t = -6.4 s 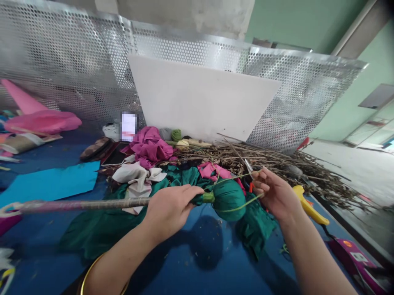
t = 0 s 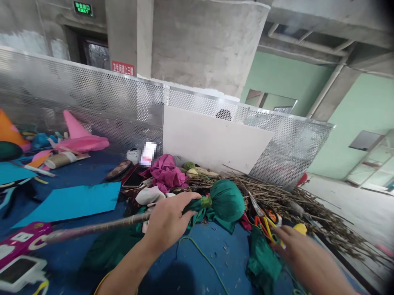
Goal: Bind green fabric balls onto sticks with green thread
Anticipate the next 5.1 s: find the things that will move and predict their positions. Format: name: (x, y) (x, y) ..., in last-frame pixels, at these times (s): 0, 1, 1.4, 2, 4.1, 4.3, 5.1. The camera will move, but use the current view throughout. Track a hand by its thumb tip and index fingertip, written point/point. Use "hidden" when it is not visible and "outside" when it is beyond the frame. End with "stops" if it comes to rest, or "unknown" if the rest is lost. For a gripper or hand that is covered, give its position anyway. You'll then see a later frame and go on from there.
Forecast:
wrapped stick with green fabric ball: (143, 217) (164, 226) (162, 226) (161, 226) (156, 219) (159, 223) (165, 227)
strand of green thread: (202, 254) (207, 260) (204, 263) (223, 254) (223, 242) (215, 228) (218, 229)
left hand: (190, 210)/(201, 198) (204, 222)/(210, 211) (202, 219)/(206, 210) (202, 230)/(209, 222) (194, 217)/(210, 206) (197, 222)/(213, 209) (206, 227)/(215, 209)
right hand: (272, 240)/(268, 236) (220, 234)/(217, 264) (213, 243)/(210, 268) (232, 217)/(222, 223) (219, 220)/(219, 208) (212, 229)/(208, 219) (220, 241)/(214, 261)

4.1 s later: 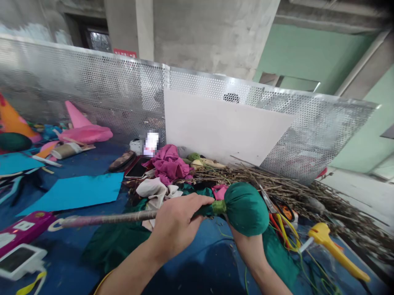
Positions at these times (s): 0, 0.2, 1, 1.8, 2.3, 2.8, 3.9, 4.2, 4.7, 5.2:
wrapped stick with green fabric ball: (151, 215) (154, 220) (163, 224) (160, 225) (159, 228) (160, 224) (162, 222) (163, 222) (151, 210) (151, 219)
strand of green thread: (229, 242) (220, 226) (223, 229) (244, 264) (246, 267) (245, 264) (249, 275) (249, 268) (248, 199) hidden
left hand: (195, 214)/(213, 202) (199, 219)/(217, 206) (209, 225)/(219, 205) (207, 227)/(217, 216) (213, 228)/(218, 217) (213, 236)/(219, 227) (215, 233)/(224, 228) (214, 234)/(224, 231) (200, 221)/(213, 214) (204, 222)/(217, 209)
right hand: (224, 217)/(225, 203) (216, 228)/(212, 216) (225, 244)/(218, 266) (238, 231)/(231, 245) (238, 228)/(231, 238) (239, 222)/(235, 232) (233, 216)/(226, 224) (231, 215)/(225, 225) (276, 194)/(270, 202) unknown

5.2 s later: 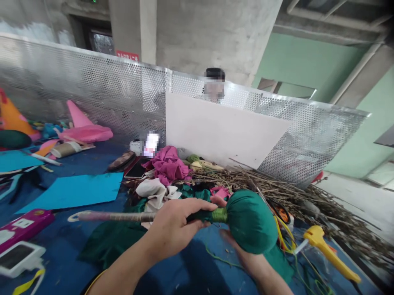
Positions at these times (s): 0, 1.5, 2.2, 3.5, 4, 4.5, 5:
wrapped stick with green fabric ball: (151, 217) (154, 226) (160, 219) (160, 212) (162, 219) (157, 227) (157, 225)
strand of green thread: hidden (212, 224) (247, 284) (264, 271) (226, 243) (233, 269) (227, 227)
left hand: (202, 222)/(215, 208) (204, 222)/(212, 212) (210, 234)/(218, 229) (205, 221)/(215, 212) (225, 211)/(228, 202) (222, 225)/(225, 211) (220, 223)/(223, 211)

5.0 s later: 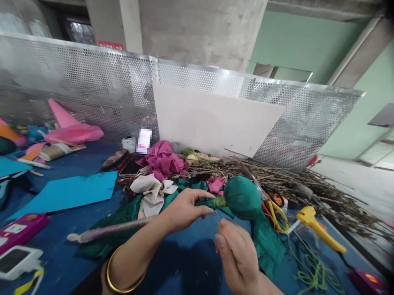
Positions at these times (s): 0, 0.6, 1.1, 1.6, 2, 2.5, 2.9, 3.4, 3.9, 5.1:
wrapped stick with green fabric ball: (151, 220) (156, 221) (159, 212) (157, 208) (146, 212) (156, 219) (151, 220) (154, 225) (156, 226) (159, 219)
strand of green thread: (219, 216) (263, 278) (269, 285) (243, 254) (210, 212) (217, 261) (218, 249) (219, 254) (219, 252) (224, 253)
left hand: (214, 213)/(217, 201) (213, 222)/(218, 212) (210, 236)/(218, 234) (206, 216)/(218, 204) (199, 199)/(204, 188) (209, 207)/(211, 198) (203, 206)/(208, 200) (208, 219)/(213, 212) (209, 222)/(215, 214) (211, 220)/(223, 209)
right hand: (223, 240)/(219, 258) (235, 209)/(231, 217) (228, 204)/(233, 217) (218, 204)/(214, 218) (215, 226)/(208, 230) (223, 225)/(222, 245) (224, 219)/(219, 230) (230, 210)/(223, 218) (227, 205)/(220, 209) (230, 201)/(224, 205)

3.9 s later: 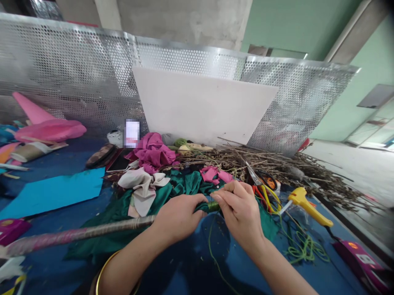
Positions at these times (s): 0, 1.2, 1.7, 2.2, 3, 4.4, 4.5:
wrapped stick with green fabric ball: (145, 221) (148, 214) (141, 206) (139, 204) (138, 210) (145, 216) (145, 216)
strand of green thread: (210, 242) (216, 241) (227, 185) (219, 190) (204, 201) (235, 248) (236, 249)
left hand: (201, 212)/(208, 203) (203, 209)/(215, 198) (196, 203)/(209, 195) (196, 198)/(207, 186) (193, 195)/(203, 182) (201, 214)/(208, 209) (202, 215)/(207, 209)
right hand: (217, 194)/(211, 198) (221, 190)/(215, 194) (252, 173)/(255, 188) unknown

